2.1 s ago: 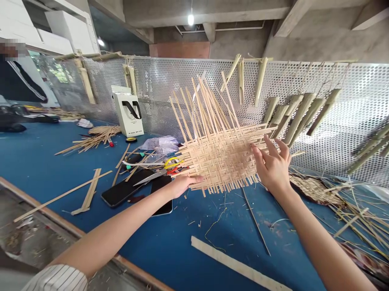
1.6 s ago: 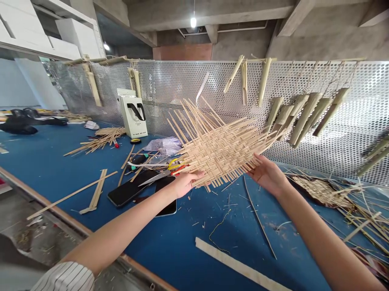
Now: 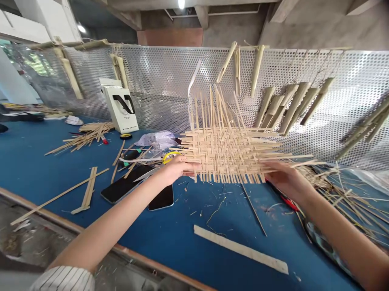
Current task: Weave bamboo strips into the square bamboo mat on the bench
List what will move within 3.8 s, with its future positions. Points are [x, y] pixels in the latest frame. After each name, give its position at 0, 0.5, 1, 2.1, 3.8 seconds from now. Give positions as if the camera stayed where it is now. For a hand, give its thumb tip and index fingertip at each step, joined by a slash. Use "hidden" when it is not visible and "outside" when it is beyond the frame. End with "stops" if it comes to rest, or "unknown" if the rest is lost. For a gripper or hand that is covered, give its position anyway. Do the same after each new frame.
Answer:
square woven bamboo mat: [225, 152] [223, 200] [223, 202] [227, 207] [227, 207]
left hand: [202, 168]/[203, 165] [203, 208]/[204, 203] [201, 200]/[199, 201] [201, 190]/[198, 196] [227, 194]/[227, 188]
right hand: [269, 164]/[266, 163] [307, 233]/[300, 227] [324, 232]/[325, 224] unknown

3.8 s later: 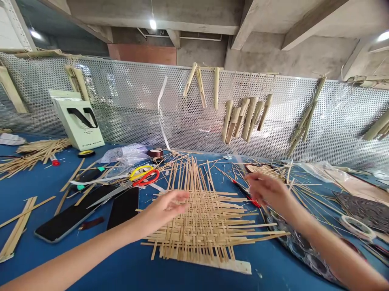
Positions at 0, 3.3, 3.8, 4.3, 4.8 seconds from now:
long thin bamboo strips: [244, 170] hidden hidden [192, 170] [198, 142]
pair of thin bamboo strips: hidden hidden hidden [293, 132] [213, 155]

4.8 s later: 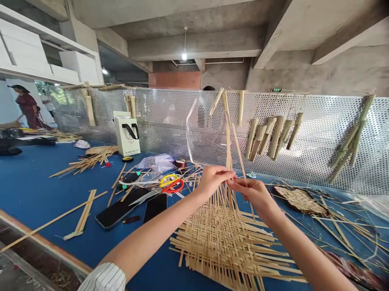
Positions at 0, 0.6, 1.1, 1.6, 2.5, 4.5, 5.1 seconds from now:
long thin bamboo strips: [229, 158] [224, 159] [202, 154] [218, 166] [220, 169] [202, 184] [239, 184]
pair of thin bamboo strips: [243, 171] [230, 174] [233, 175] [233, 179] [231, 175] [204, 184] [240, 184]
left hand: [236, 172]/[237, 175] [228, 169]/[229, 169] [209, 160]/[208, 160] [228, 174]/[225, 172] [224, 173]/[224, 172] [208, 188]/[208, 192] [216, 223]/[214, 204]
right hand: [229, 182]/[228, 187] [223, 191]/[225, 200] [230, 184]/[229, 193] [227, 186]/[227, 193] [226, 185]/[225, 194] unknown

